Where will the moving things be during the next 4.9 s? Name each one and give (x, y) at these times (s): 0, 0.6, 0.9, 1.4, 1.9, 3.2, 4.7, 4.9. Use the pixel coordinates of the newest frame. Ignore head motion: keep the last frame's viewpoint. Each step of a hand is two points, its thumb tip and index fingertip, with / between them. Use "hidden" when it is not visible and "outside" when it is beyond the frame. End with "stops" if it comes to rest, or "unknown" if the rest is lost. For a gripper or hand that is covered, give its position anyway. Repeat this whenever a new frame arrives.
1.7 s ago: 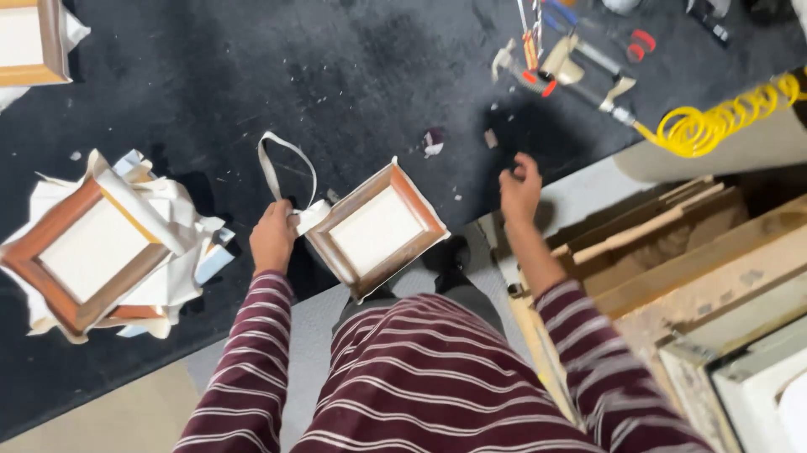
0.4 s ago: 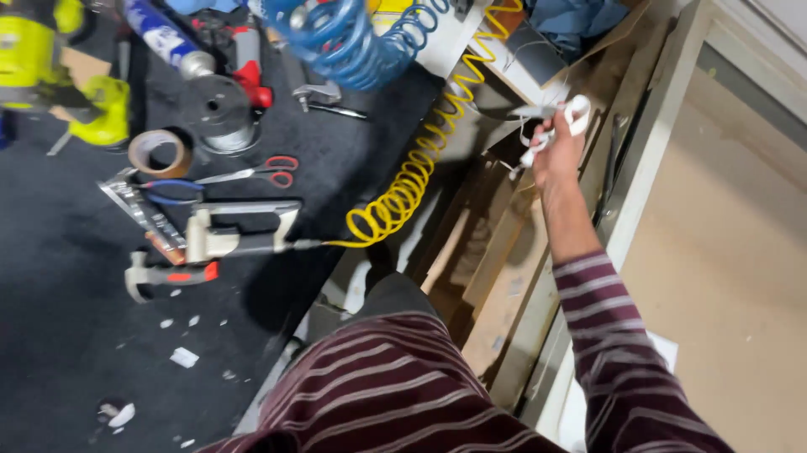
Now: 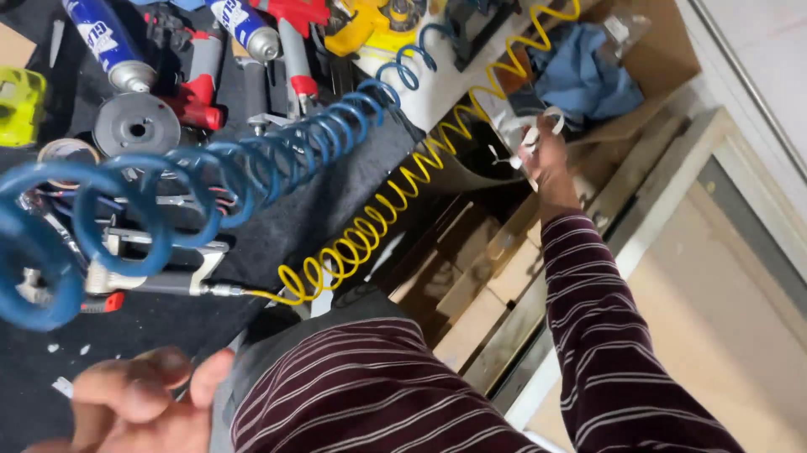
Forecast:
left hand: (125, 437)/(141, 427) (175, 435)/(170, 429) outside outside outside outside outside outside
right hand: (538, 116)/(533, 123) (492, 144)/(501, 136) (449, 176)/(448, 164) (213, 391)/(195, 387) outside outside outside outside

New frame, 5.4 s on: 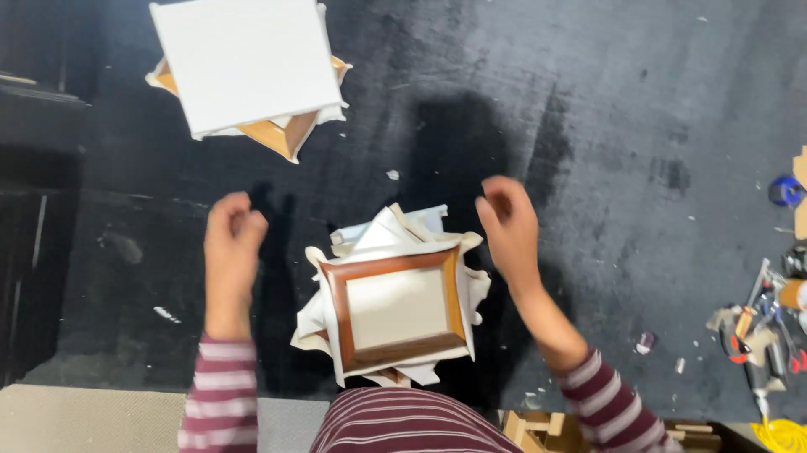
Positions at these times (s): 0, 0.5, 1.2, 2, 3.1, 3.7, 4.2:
small canvas on orange and yellow wooden frame: (397, 308) (397, 300) (608, 368) stops
small razor blade: (680, 365) (680, 365) (680, 365) (676, 410) (630, 420) (617, 408) (604, 404)
left hand: (260, 215)/(254, 205) (361, 313)/(338, 301) (565, 358)/(561, 351) (629, 411)/(631, 405) (616, 415)/(618, 417) stops
right hand: (473, 199)/(477, 185) (457, 325)/(470, 294) (667, 381)/(658, 373) (674, 415)/(684, 408) (628, 423)/(636, 422) (615, 413)/(618, 414) (600, 406)/(603, 407)

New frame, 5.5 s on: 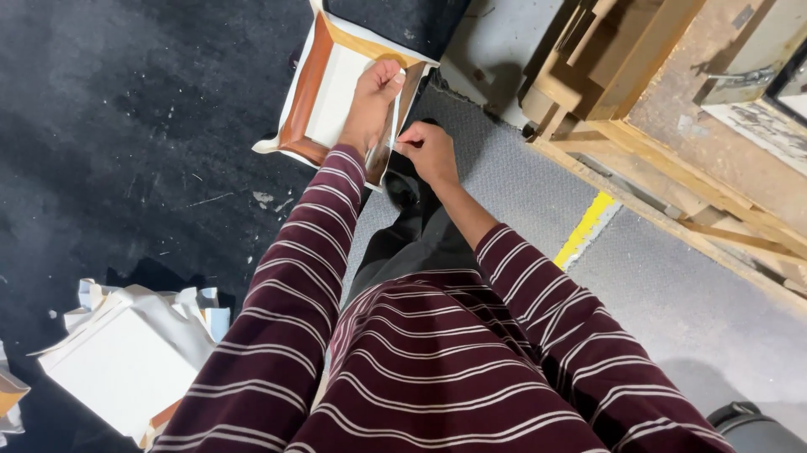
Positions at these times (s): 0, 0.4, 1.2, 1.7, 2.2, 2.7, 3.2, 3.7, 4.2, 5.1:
small canvas on orange and yellow wooden frame: (353, 98) (351, 98) (354, 96) (349, 97) (329, 127) stops
small razor blade: (397, 146) (385, 175) (392, 176) (382, 160) (410, 147) (400, 134) (398, 131) (402, 127) stops
thin white canvas trimming: (395, 116) (394, 117) (382, 155) (375, 178) (337, 213) hidden hidden hidden hidden hidden
left hand: (400, 76)/(401, 78) (400, 71)/(408, 69) (369, 188)/(380, 160) (374, 182)/(358, 182) (334, 209)/(326, 207) (385, 123)/(387, 117) (389, 136)/(388, 114) (393, 143)/(385, 106) (392, 146)/(382, 109) (399, 137)/(389, 109)
right hand: (396, 145)/(399, 147) (383, 177)/(387, 182) (392, 179)/(392, 171) (386, 165)/(388, 160) (415, 153)/(416, 149) (402, 140)/(410, 132) (400, 129)/(404, 125) (406, 123)/(410, 121) stops

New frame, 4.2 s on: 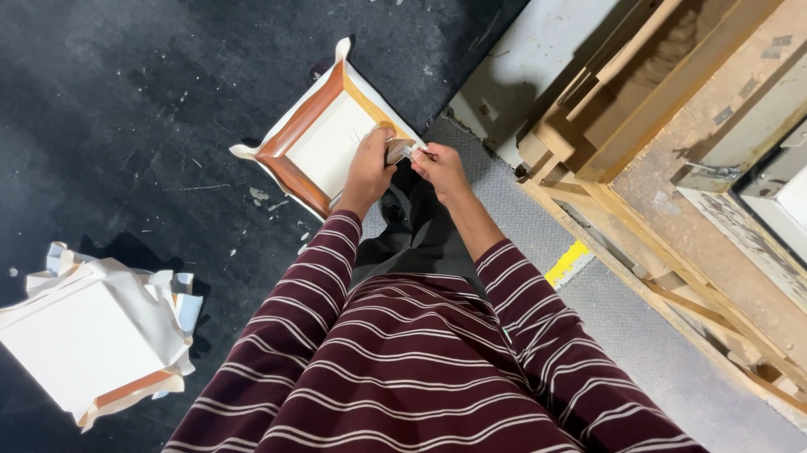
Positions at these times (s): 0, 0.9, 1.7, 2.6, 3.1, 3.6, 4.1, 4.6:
small canvas on orange and yellow wooden frame: (335, 143) (334, 142) (334, 143) (335, 141) (337, 140) (331, 146) (318, 146) (309, 152)
small razor blade: (410, 151) (409, 151) (419, 152) (421, 147) (424, 148) (420, 151) (410, 161) (401, 174)
thin white canvas trimming: hidden hidden (360, 145) (363, 139) (366, 144) (367, 148) (342, 174) (327, 185)
left hand: (396, 170)/(393, 134) (404, 162)/(399, 136) (407, 158)/(406, 154) (412, 151)/(412, 143) (415, 148)/(414, 143) (402, 159)/(409, 153) (401, 174)/(400, 172) (394, 192)/(387, 192)
right hand: (414, 151)/(418, 147) (413, 151)/(416, 149) (415, 155)/(416, 151) (415, 151)/(416, 147) (420, 148)/(422, 145) (419, 151)/(420, 144) (413, 158)/(413, 152) (402, 173)/(402, 166)

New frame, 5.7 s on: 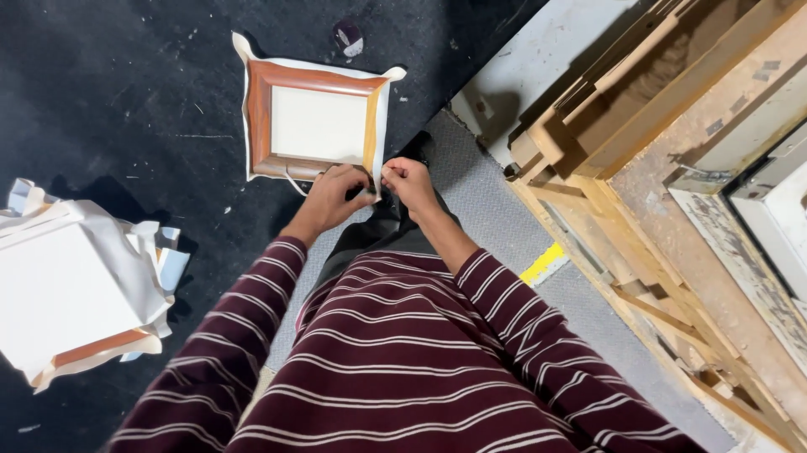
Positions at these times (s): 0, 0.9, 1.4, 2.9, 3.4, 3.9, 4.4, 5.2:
small canvas on orange and yellow wooden frame: (318, 125) (320, 130) (315, 134) (308, 135) (308, 134) (309, 133) (304, 139) (310, 142)
small razor blade: (383, 179) (381, 177) (390, 160) (395, 165) (410, 156) (404, 159) (397, 168) (384, 196)
thin white canvas trimming: (300, 189) (300, 199) (287, 193) (352, 155) (350, 156) (351, 159) (343, 175) (335, 183)
left hand: (375, 200)/(362, 195) (367, 207)/(358, 212) (345, 222)/(333, 222) (382, 174)/(367, 184) (378, 174)/(366, 183) (381, 184)/(370, 191) (380, 202)/(368, 211) (365, 205)/(353, 218)
right hand: (382, 169)/(381, 167) (384, 165)/(383, 165) (395, 152)/(394, 152) (396, 158)/(399, 153) (420, 157)/(418, 155) (402, 156)/(403, 152) (396, 165)/(396, 163) (382, 196)/(380, 196)

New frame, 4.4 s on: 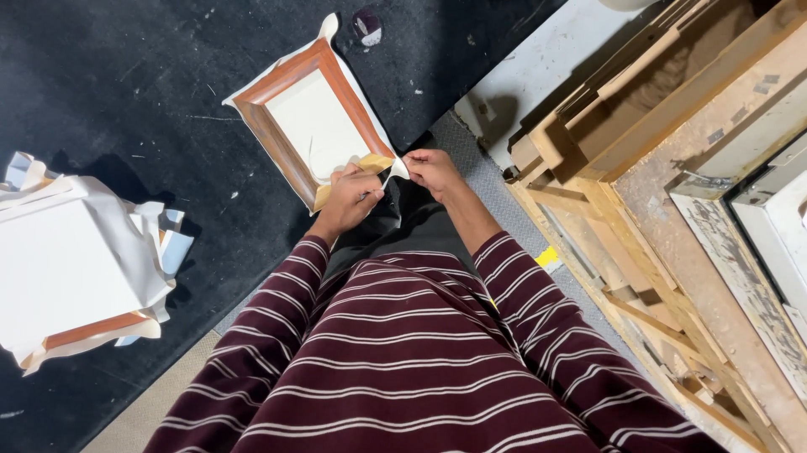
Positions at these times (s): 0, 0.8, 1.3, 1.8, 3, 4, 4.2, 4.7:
small canvas on orange and yellow wooden frame: (315, 126) (321, 129) (303, 115) (317, 108) (369, 103) stops
small razor blade: (403, 162) (389, 190) (356, 193) (355, 194) (359, 190) (409, 148) (416, 143) (448, 110)
thin white canvas trimming: (352, 165) (343, 172) (283, 201) (344, 207) (358, 210) (356, 202) stops
left hand: (388, 194)/(374, 202) (372, 196)/(360, 208) (354, 194)/(340, 197) (297, 153)/(245, 143) (356, 199)/(350, 202) (354, 198)/(345, 207) stops
right hand: (403, 159)/(403, 157) (387, 189)/(385, 189) (357, 192)/(354, 194) (354, 192)/(354, 192) (360, 193)/(359, 189) (411, 143)/(411, 144) (417, 136)/(417, 138) (447, 109)/(451, 108)

